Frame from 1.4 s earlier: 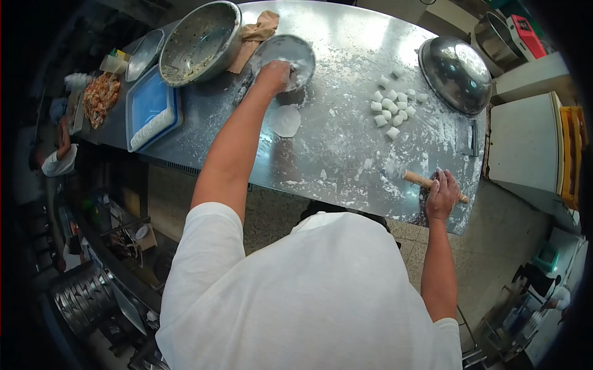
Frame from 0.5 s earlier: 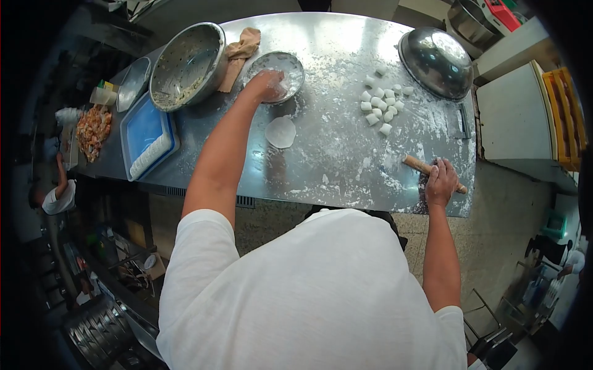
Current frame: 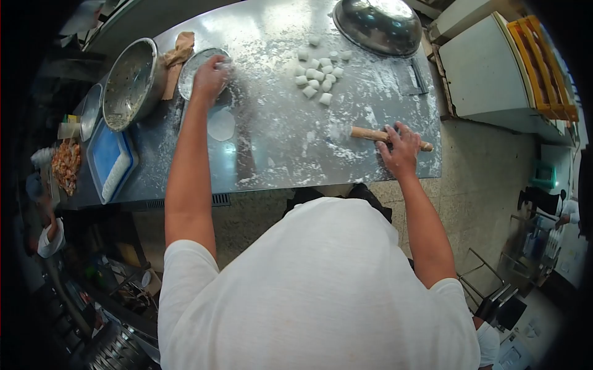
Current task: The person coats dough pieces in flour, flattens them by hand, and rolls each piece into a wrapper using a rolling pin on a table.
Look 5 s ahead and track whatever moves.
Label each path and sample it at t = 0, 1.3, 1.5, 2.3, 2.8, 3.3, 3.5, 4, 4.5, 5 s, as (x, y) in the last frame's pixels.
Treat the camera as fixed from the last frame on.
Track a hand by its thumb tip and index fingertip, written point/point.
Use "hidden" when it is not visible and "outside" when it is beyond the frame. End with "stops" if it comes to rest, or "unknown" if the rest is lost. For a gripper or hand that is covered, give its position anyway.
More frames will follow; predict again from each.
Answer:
wooden rolling pin: (392, 139) (401, 142) (401, 142) (393, 154) (393, 152) (392, 149) (390, 135) (392, 141) (391, 152) (390, 154)
white dough piece: (223, 66) (341, 118) (357, 128) (367, 142) (368, 141) (366, 135) (363, 138) (362, 137) (365, 139) (363, 134)
left hand: (232, 69)/(230, 59) (376, 117)/(376, 92) (368, 111)/(366, 97) (362, 139)/(360, 133) (360, 136)/(359, 131) (359, 129)/(358, 123) (356, 136)/(356, 131) (357, 140)/(353, 137) (355, 137)/(352, 135) (353, 133)/(349, 129)
right hand: (380, 144)/(388, 128) (394, 150)/(397, 132) (394, 149)/(398, 133) (382, 154)/(386, 133) (382, 151)/(386, 130) (380, 147)/(383, 125) (369, 117)/(378, 96) (373, 134)/(379, 112) (376, 150)/(381, 127) (378, 153)/(382, 132)

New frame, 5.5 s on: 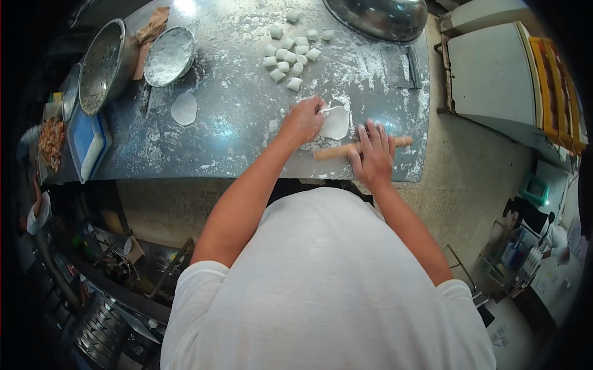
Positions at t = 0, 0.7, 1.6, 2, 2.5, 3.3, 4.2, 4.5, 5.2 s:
wooden rolling pin: (363, 148) (367, 149) (363, 140) (367, 140) (364, 138) (364, 136) (362, 137) (378, 147) (378, 146)
white dough piece: (335, 122) (332, 133) (333, 132) (220, 123) (185, 109) stops
white dough piece: (276, 32) (276, 32) (276, 32) (276, 32) (276, 32) (194, 47) (195, 44) (335, 120) (328, 119)
left hand: (322, 111)/(320, 105) (315, 128)/(318, 121) (325, 131)/(322, 118) (215, 120)/(212, 110) (238, 71)/(237, 57) (190, 55)/(195, 48) (201, 44)/(202, 36) (339, 126)/(337, 110) (353, 108)/(357, 80)
right hand: (350, 147)/(362, 123) (353, 147)/(360, 122) (353, 136)/(356, 114) (361, 136)/(366, 119) (359, 132)/(368, 117) (358, 131)/(366, 116) (351, 139)/(363, 123) (366, 156)/(374, 139) (368, 154)/(376, 137)

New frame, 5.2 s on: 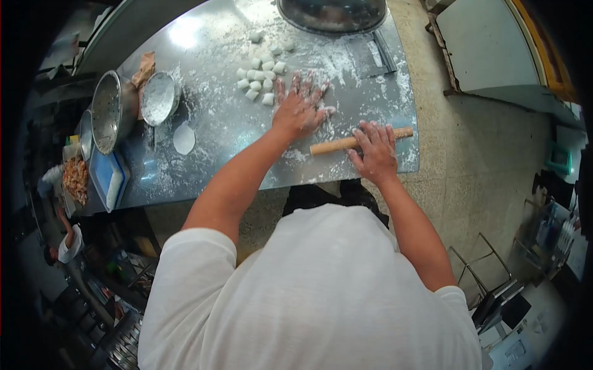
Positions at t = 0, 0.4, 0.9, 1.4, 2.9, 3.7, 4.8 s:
wooden rolling pin: (361, 141) (361, 140) (359, 141) (346, 119) (343, 139) (340, 118) (340, 111)
white dough piece: (306, 124) (302, 124) (317, 105) (316, 126) (315, 142) (312, 122) (312, 116)
left hand: (328, 108)/(326, 80) (301, 113)/(306, 94) (316, 105)/(320, 99) (309, 118)/(307, 113) (304, 136)/(303, 131) (303, 115)/(301, 108) (304, 110)/(301, 102)
right hand: (353, 151)/(358, 132) (352, 149)/(357, 130) (350, 148)/(356, 130) (321, 103)/(332, 75) (323, 132)/(332, 106) (310, 96)/(322, 70) (308, 83)/(319, 58)

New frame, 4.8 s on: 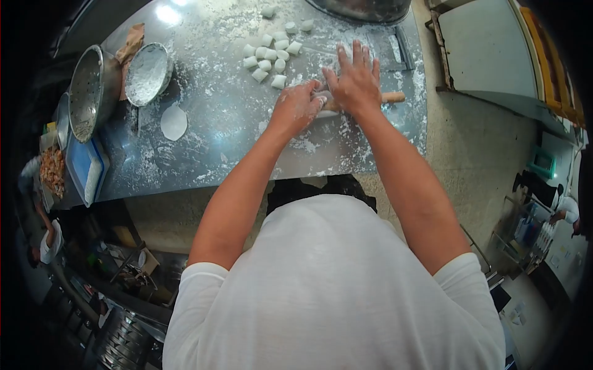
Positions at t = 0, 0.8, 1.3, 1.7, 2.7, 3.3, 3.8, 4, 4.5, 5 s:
wooden rolling pin: (358, 103) (356, 140) (353, 120) (354, 107) (354, 139) (353, 136) (353, 136) (353, 136) (352, 136) (363, 135)
white dough piece: (325, 105) (320, 116) (320, 110) (319, 106) (213, 123) (173, 123) stops
white dough piece: (249, 62) (249, 62) (249, 62) (249, 62) (249, 62) (251, 63) (155, 61) (176, 64) (244, 82) (318, 111)
left hand: (320, 98)/(316, 88) (310, 107)/(307, 101) (315, 100)/(311, 93) (312, 107)/(308, 95) (201, 126)/(199, 114) (252, 69)/(248, 54) (154, 64)/(152, 55) (156, 66)/(158, 57) (163, 75)/(157, 69) (322, 114)/(322, 101)
right hand: (326, 69)/(341, 45) (343, 138)/(350, 113) (335, 108)/(344, 82) (324, 84)/(336, 58) (350, 137)/(353, 119) (346, 133)/(352, 116) unknown

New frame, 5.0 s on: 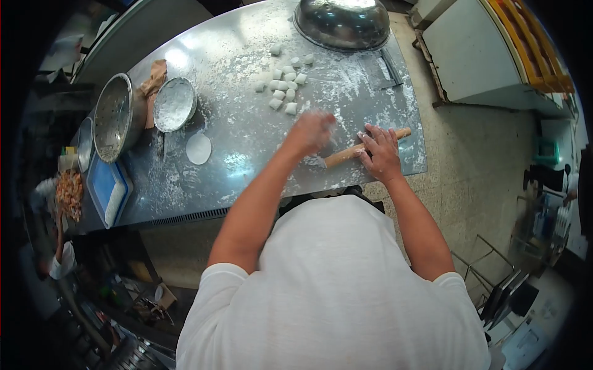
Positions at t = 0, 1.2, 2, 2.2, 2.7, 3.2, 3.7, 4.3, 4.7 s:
wooden rolling pin: (368, 147) (374, 148) (369, 149) (364, 123) (363, 121) (362, 122) (362, 129) (361, 129) (365, 150)
white dough piece: (326, 129) (333, 139) (340, 145) (335, 129) (336, 127) (334, 128) (331, 128) (329, 125) (332, 129)
left hand: (330, 131)/(329, 121) (330, 135)/(331, 127) (331, 143)/(327, 137) (332, 121)/(327, 118) (329, 119)/(326, 115) (328, 125)/(324, 121) (325, 134)/(322, 127) (321, 126)/(318, 117) (328, 126)/(321, 119)
right hand: (359, 151)/(363, 136) (366, 156)/(370, 141) (351, 146)/(357, 123) (337, 102)/(347, 78) (336, 100)/(347, 79) (336, 106)/(346, 82) (336, 118)/(343, 95) (333, 108)/(342, 87) (353, 149)/(357, 127)

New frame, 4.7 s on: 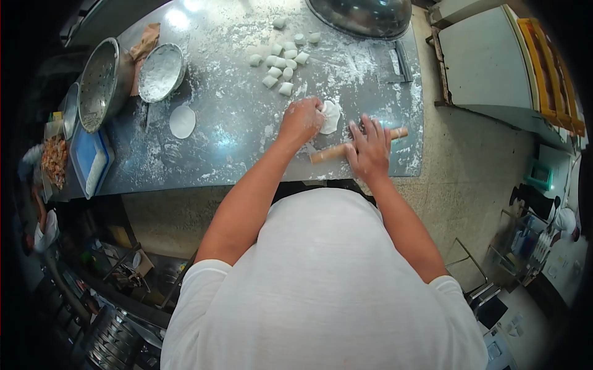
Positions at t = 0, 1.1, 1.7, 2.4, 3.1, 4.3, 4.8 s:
wooden rolling pin: (359, 145) (363, 158) (362, 156) (362, 144) (365, 154) (364, 139) (362, 121)
white dough piece: (328, 117) (331, 122) (336, 116) (335, 127) (341, 107) (333, 125) (334, 123)
left hand: (324, 113)/(317, 105) (328, 126)/(329, 113) (326, 113)/(326, 106) (328, 117)/(326, 108) (334, 110)/(338, 104) (332, 112)/(332, 105) (333, 110)/(333, 101)
right hand: (347, 142)/(355, 120) (354, 165)/(360, 147) (354, 162)/(360, 145) (349, 139)/(360, 116) (356, 160)/(364, 139) (352, 129)/(363, 104) (345, 97)/(357, 72)

